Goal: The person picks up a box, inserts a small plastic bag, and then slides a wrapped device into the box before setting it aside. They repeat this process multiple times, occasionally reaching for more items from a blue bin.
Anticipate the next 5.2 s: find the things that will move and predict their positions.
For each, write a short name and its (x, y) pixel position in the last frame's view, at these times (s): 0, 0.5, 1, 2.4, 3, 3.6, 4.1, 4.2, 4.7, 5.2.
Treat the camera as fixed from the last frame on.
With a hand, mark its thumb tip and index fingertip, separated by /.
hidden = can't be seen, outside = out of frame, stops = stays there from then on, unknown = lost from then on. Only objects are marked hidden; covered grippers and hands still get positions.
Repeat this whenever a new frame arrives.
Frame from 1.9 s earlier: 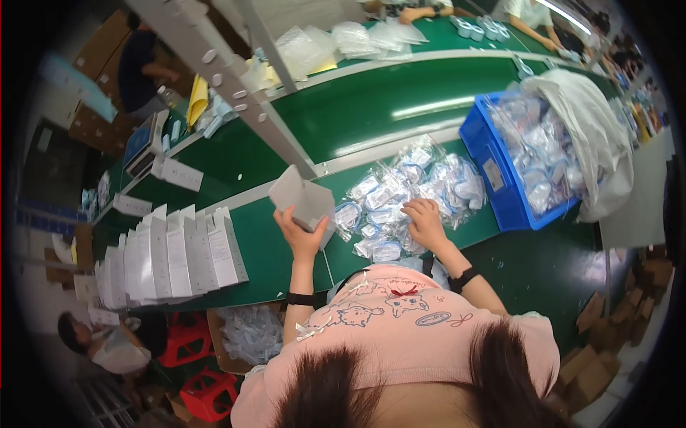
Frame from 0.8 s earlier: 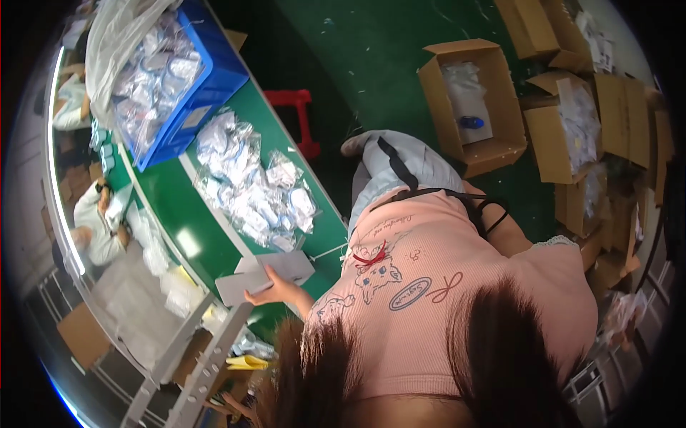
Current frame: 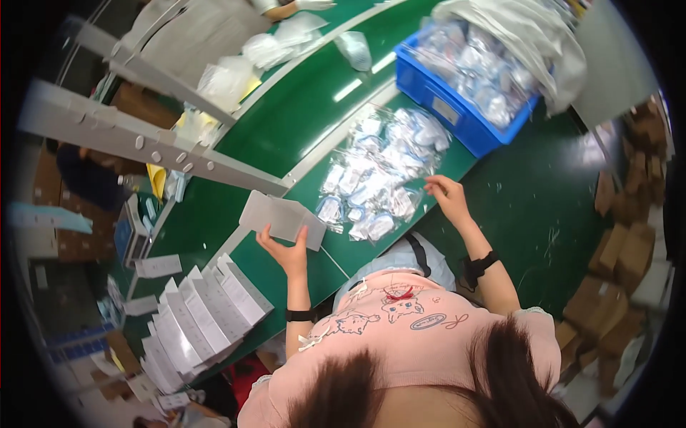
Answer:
white cardboard box: (284, 219) (303, 222) (304, 251) (314, 219) (298, 222) (302, 216) (293, 214) (290, 214) (301, 229) (284, 103)
bubble-wrapped blue device: (354, 50) (354, 50) (345, 70) (285, 200) (296, 222) (296, 218) (295, 223) (295, 224) (294, 228) (278, 98)
small plastic accessory bag: hidden hidden hidden hidden hidden (302, 172) (296, 225) (296, 227) (312, 232) (286, 105)
left hand: (305, 228)/(267, 223) (321, 224)/(284, 218) (323, 238)/(287, 238) (335, 222)/(288, 222) (307, 228)/(285, 225) (284, 225)/(280, 229) (283, 226)/(282, 229) (283, 226)/(282, 229) (252, 280)/(229, 287) (261, 297)/(237, 292)
right hand: (435, 185)/(429, 177) (354, 50)/(370, 40) (329, 58)/(335, 41) (282, 171)/(282, 171) (378, 123)/(380, 110) (305, 158)/(307, 146) (317, 232)/(300, 230) (320, 237)/(300, 231) (324, 241)/(289, 206) (283, 116)/(289, 77)

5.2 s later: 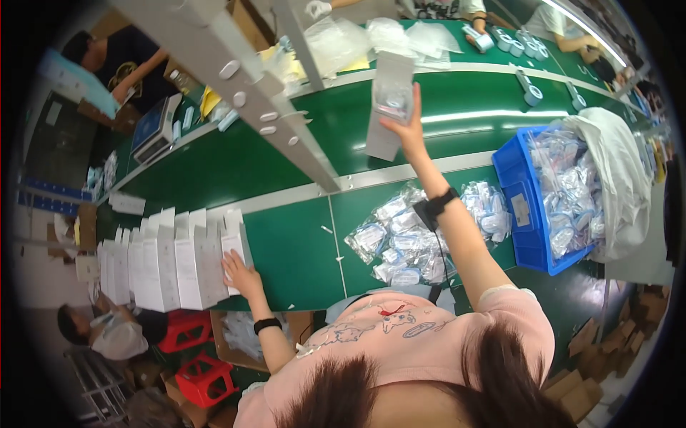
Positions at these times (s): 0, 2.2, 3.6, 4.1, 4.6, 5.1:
white cardboard box: (390, 107) (271, 167) stops
white cardboard box: (236, 249) (299, 239) stops
left hand: (251, 267)/(231, 250) (285, 219)/(274, 216) stops
right hand: (384, 120)/(411, 86) (447, 233)/(448, 219) unknown

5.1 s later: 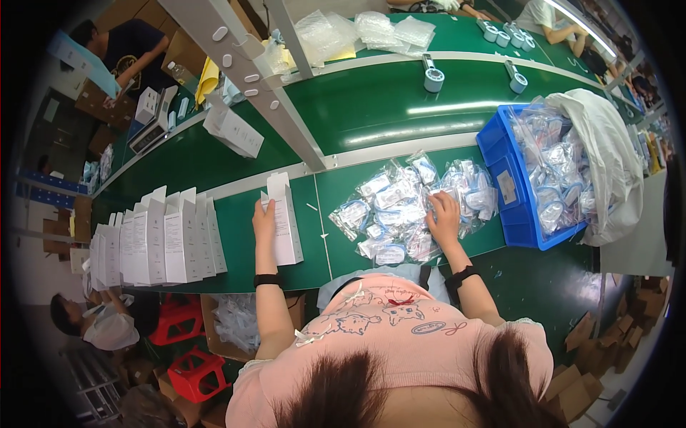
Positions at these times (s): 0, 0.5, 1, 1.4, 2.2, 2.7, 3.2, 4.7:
white cardboard box: (284, 219) (288, 223) (282, 229) (256, 243) stops
white cardboard box: (217, 235) (217, 235) (217, 235) (217, 235) (237, 250) stops
white cardboard box: hidden hidden hidden hidden hidden (150, 242) (330, 228) hidden
white cardboard box: hidden hidden hidden hidden hidden (133, 249) (305, 215) hidden
left hand: (272, 200)/(263, 198) (287, 210)/(270, 202) (309, 223)/(285, 204) (239, 227)/(214, 217) (248, 247)/(235, 223) (153, 241)/(135, 221) (321, 239)/(301, 209) (226, 202)/(215, 179)
right hand: (433, 212)/(433, 198) (429, 209)/(427, 192) outside outside (437, 204)/(429, 170) (435, 198)/(424, 167) (446, 202)/(437, 174) (438, 192)/(434, 173)

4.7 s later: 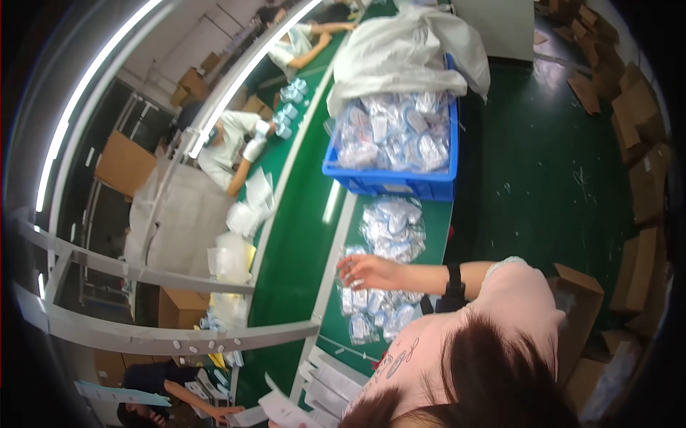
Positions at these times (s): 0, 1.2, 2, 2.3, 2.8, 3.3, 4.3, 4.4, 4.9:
white cardboard box: hidden (345, 360) (343, 360) (343, 360) (343, 360) (343, 360) (342, 359) (343, 360) (362, 353)
bubble-wrapped blue device: hidden hidden hidden hidden (244, 190) (244, 190) (296, 224) (298, 236) (309, 250)
left hand: (293, 401)/(272, 396) (363, 350)/(331, 361) (359, 349)/(332, 354) (353, 353)/(329, 361) unknown
right hand: (351, 270)/(337, 266) (355, 283)/(340, 283) (358, 280)/(347, 279) (361, 278)/(354, 277) (367, 278)/(362, 277) (354, 275)/(350, 275) (329, 210)/(313, 204) (335, 218)/(317, 215) (311, 241)/(287, 237)

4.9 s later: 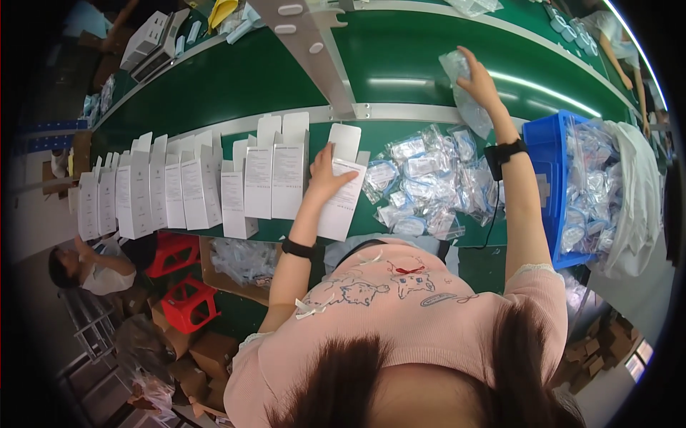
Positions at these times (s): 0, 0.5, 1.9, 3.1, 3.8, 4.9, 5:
white cardboard box: (342, 184) (364, 179) (326, 176) (322, 183) (439, 85) (347, 56) (347, 56)
white cardboard box: (289, 169) (289, 169) (289, 169) (289, 169) (331, 179) (332, 188) (331, 187)
bubble-wrapped blue device: (467, 93) (404, 128) (333, 180) (331, 181) (440, 84) (347, 73) (347, 73)
small plastic accessory bag: hidden hidden (382, 162) (328, 192) (430, 99) (338, 89) (338, 89)
bubble-wrapped blue device: hidden hidden hidden (579, 37) (579, 37) (547, 87) (545, 87)
left hand: (349, 175)/(328, 143) (372, 194)/(343, 148) (319, 177)/(311, 173) (275, 176)/(257, 162) (338, 201)/(317, 174) (337, 176)/(319, 156) (337, 177)/(318, 157)
right hand: (461, 80)/(459, 49) (438, 93)/(423, 83) (386, 159)/(401, 128) (345, 202)/(343, 166) (415, 122)/(438, 79) (529, 69)/(536, 63) (527, 71)/(532, 66)

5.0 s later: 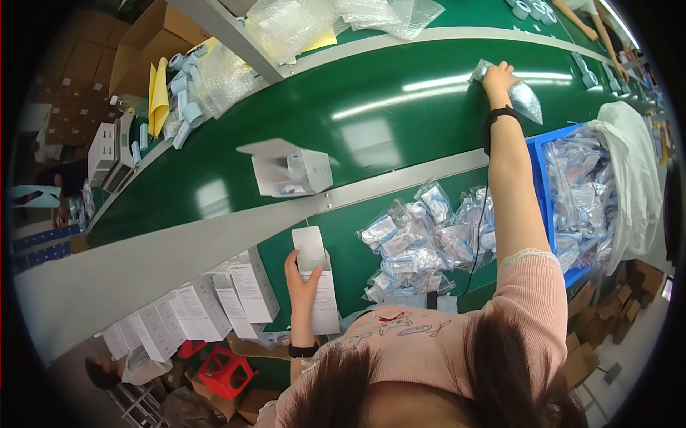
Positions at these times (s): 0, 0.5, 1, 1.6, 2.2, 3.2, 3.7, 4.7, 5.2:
white cardboard box: (254, 287) (254, 287) (254, 287) (254, 287) (254, 287) (254, 287) (254, 287) (254, 287) (249, 273)
white cardboard box: (316, 281) (316, 321) (331, 367) (328, 363) (313, 384) (324, 385) (321, 387) (321, 392) (314, 363)
bubble-wrapped blue device: (513, 92) (440, 145) (346, 321) (318, 401) (313, 427) (319, 421) (316, 419) (317, 412) (320, 403)
small plastic accessory bag: hidden hidden hidden hidden (374, 261) (350, 250) (339, 266) (327, 293) (335, 285)
left hand: (319, 268)/(297, 252) (328, 284)/(298, 262) (353, 283)/(302, 278) (342, 276)/(296, 284) (334, 291)/(294, 291) (330, 294)/(323, 290) (323, 290)/(313, 283) (308, 274)/(300, 275) (268, 277)/(243, 265)
right hand: (489, 77)/(493, 68) (435, 109)/(437, 76) (379, 236)/(386, 205) (396, 224)/(399, 198) (382, 261)/(358, 256) (364, 255)/(345, 255) (368, 261)/(352, 267) (338, 298)/(328, 293) (342, 297)/(325, 245)

